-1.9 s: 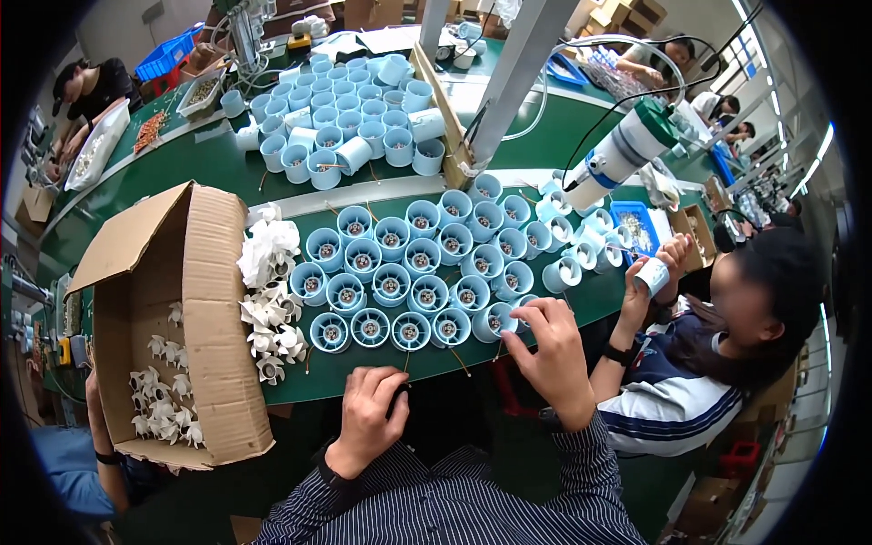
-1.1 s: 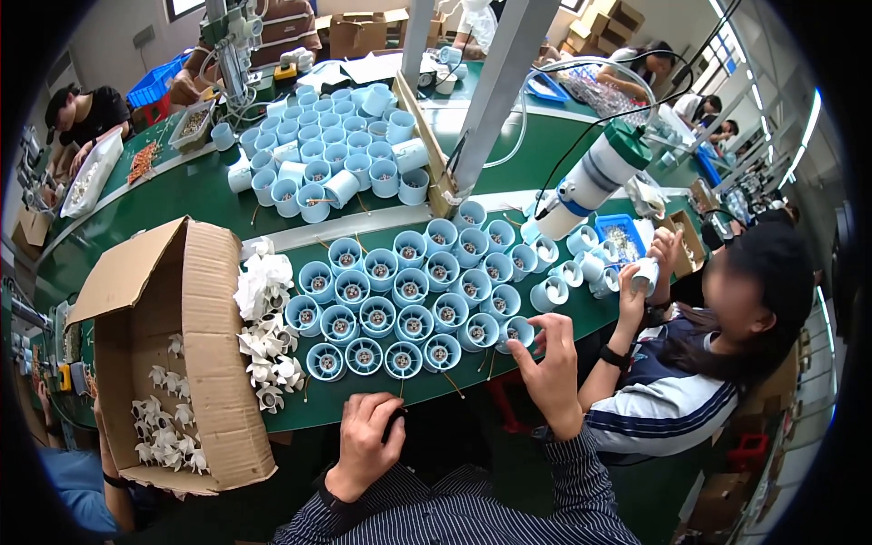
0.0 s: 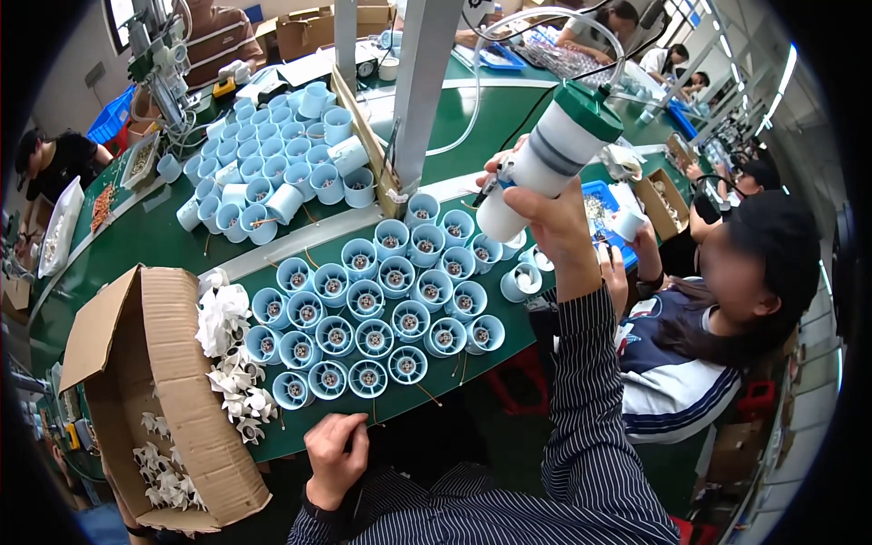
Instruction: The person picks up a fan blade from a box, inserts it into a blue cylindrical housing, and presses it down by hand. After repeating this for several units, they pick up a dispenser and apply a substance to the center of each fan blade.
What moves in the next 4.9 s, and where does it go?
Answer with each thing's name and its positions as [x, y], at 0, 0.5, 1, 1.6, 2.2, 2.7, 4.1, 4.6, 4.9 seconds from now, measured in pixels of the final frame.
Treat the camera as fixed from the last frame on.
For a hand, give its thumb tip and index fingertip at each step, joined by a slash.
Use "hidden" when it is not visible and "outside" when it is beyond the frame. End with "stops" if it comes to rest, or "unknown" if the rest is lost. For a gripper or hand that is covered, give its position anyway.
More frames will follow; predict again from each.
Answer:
white dispenser with green cap: [550, 159] [535, 182] [533, 191] [532, 195] [529, 243] [528, 251] [551, 294] [551, 296] [519, 297]
left hand: [361, 425]/[362, 418] [360, 427]/[361, 421] [358, 426]/[359, 421] [350, 442]/[353, 433] [358, 484]/[345, 442] [372, 476]/[342, 432] [374, 482]/[363, 426] stops
right hand: [501, 198]/[501, 145] [501, 200]/[513, 173] [500, 204]/[514, 181] [502, 205]/[516, 181] [500, 263]/[509, 221] [497, 268]/[508, 229] [522, 315]/[536, 267] [531, 318]/[544, 264] [500, 325]/[513, 264]

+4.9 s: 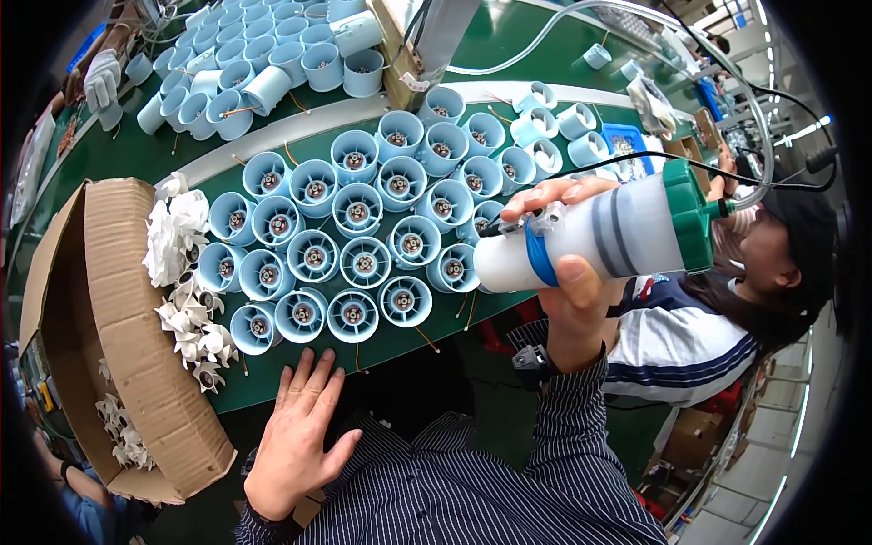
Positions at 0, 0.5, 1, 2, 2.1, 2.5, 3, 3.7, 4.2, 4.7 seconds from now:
white dispenser with green cap: [595, 234] [574, 227] [585, 220] [550, 146] [552, 147] [597, 124] [575, 121] [605, 105] [568, 68] [557, 73]
right hand: [557, 268]/[573, 188] [528, 260]/[547, 185] [553, 253]/[563, 174] [512, 156]/[527, 112] [515, 158]/[530, 113] [556, 129]/[575, 91] [538, 122]/[552, 95] [559, 107]/[572, 73] [523, 63]/[539, 45] [516, 69]/[526, 53]

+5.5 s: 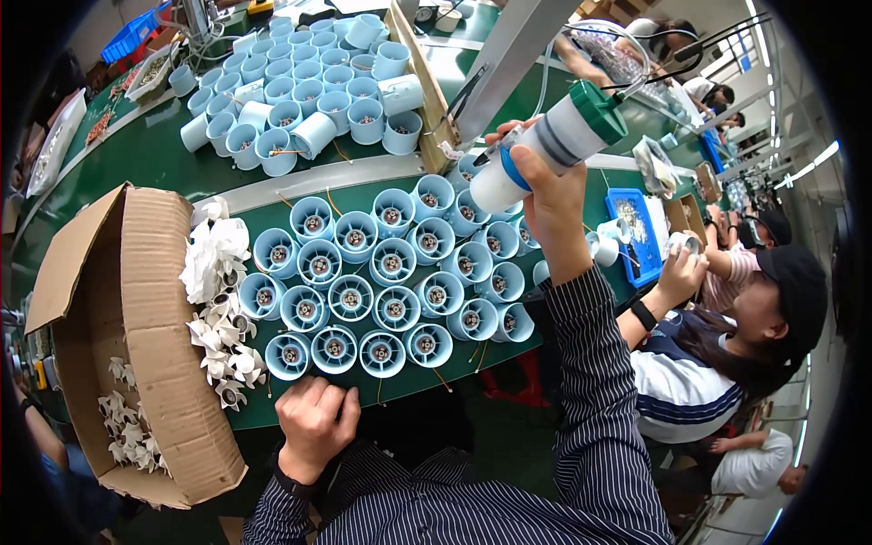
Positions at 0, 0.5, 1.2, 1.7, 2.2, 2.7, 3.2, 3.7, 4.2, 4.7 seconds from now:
white dispenser with green cap: [549, 146] [546, 146] [555, 124] [546, 126] [563, 126] [510, 133] [513, 136] [519, 176] [515, 180] [547, 207]
right hand: [512, 150]/[523, 124] [507, 151]/[518, 127] [513, 126]/[530, 101] [503, 128]/[521, 104] [522, 128]/[542, 99] [464, 147]/[484, 112] [469, 146]/[488, 112] [471, 199]/[492, 149] [473, 200]/[490, 156] [503, 232]/[525, 174]

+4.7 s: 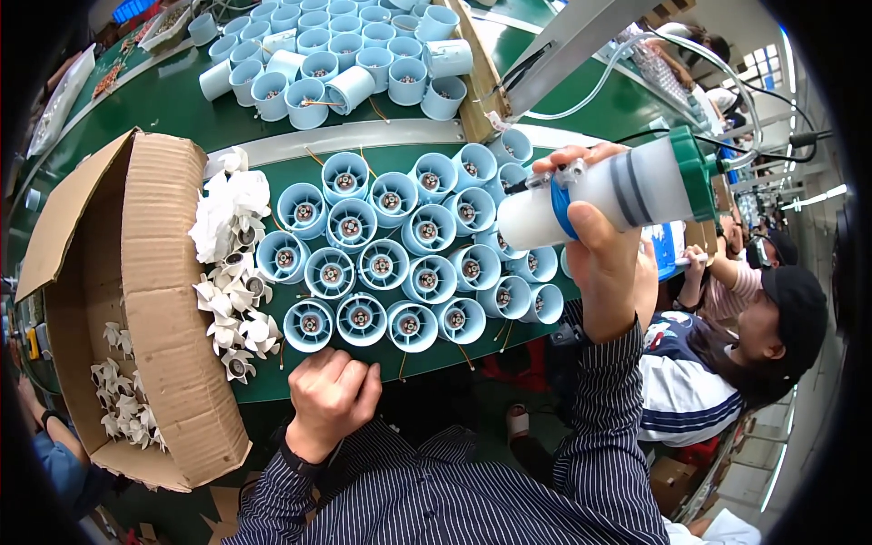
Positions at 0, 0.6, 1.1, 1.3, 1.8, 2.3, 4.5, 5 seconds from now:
white dispenser with green cap: [606, 193] [585, 235] [603, 266] [581, 291] [570, 290] [565, 267] [562, 148] [527, 113]
right hand: [563, 212]/[586, 157] [544, 258]/[565, 196] [567, 298]/[594, 221] [547, 333]/[571, 252] [533, 331]/[559, 255] [529, 305]/[557, 221] [518, 156]/[541, 105] [481, 119]/[498, 87]

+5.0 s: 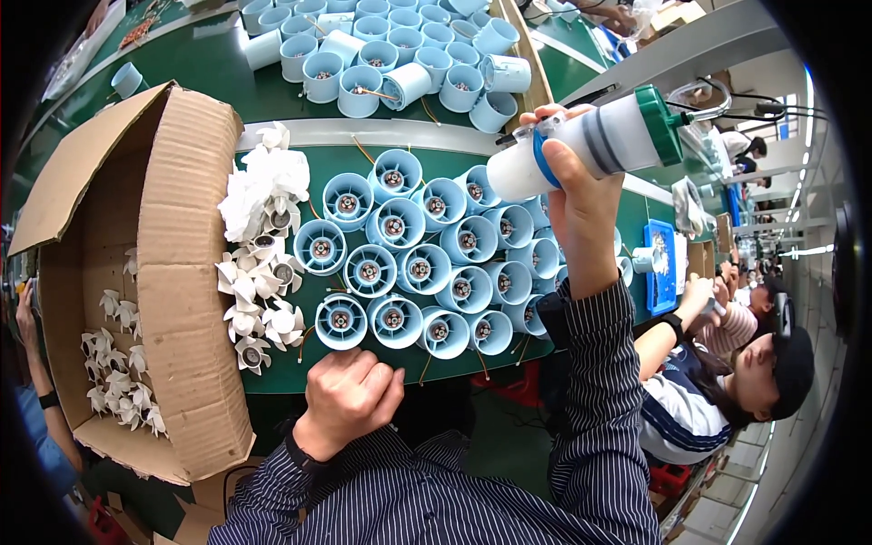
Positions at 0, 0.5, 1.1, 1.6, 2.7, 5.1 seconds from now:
white dispenser with green cap: [586, 146] [592, 147] [548, 147] [564, 153] [543, 225] [580, 257]
right hand: [545, 144]/[561, 116] [554, 145]/[572, 113] [492, 162]/[517, 116] [509, 166]/[537, 116] [483, 257]/[514, 180] [538, 284]/[571, 196]

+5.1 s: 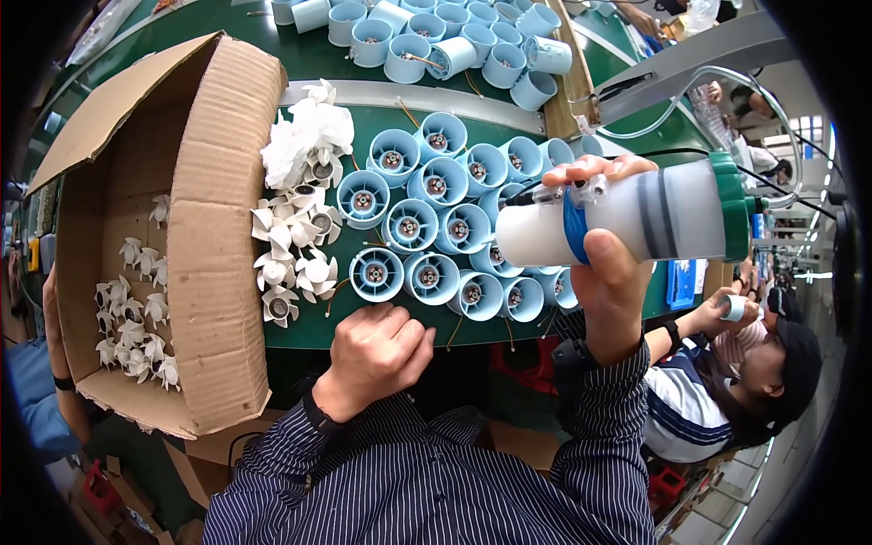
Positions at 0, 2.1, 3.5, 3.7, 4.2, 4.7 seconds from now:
white dispenser with green cap: [621, 218] [553, 253] [482, 234] [491, 237] [536, 178] [526, 176]
right hand: [584, 238]/[613, 163] [507, 305]/[537, 207] [426, 292]/[459, 185] [433, 284]/[472, 180] [484, 201]/[526, 121] [470, 199]/[510, 123]

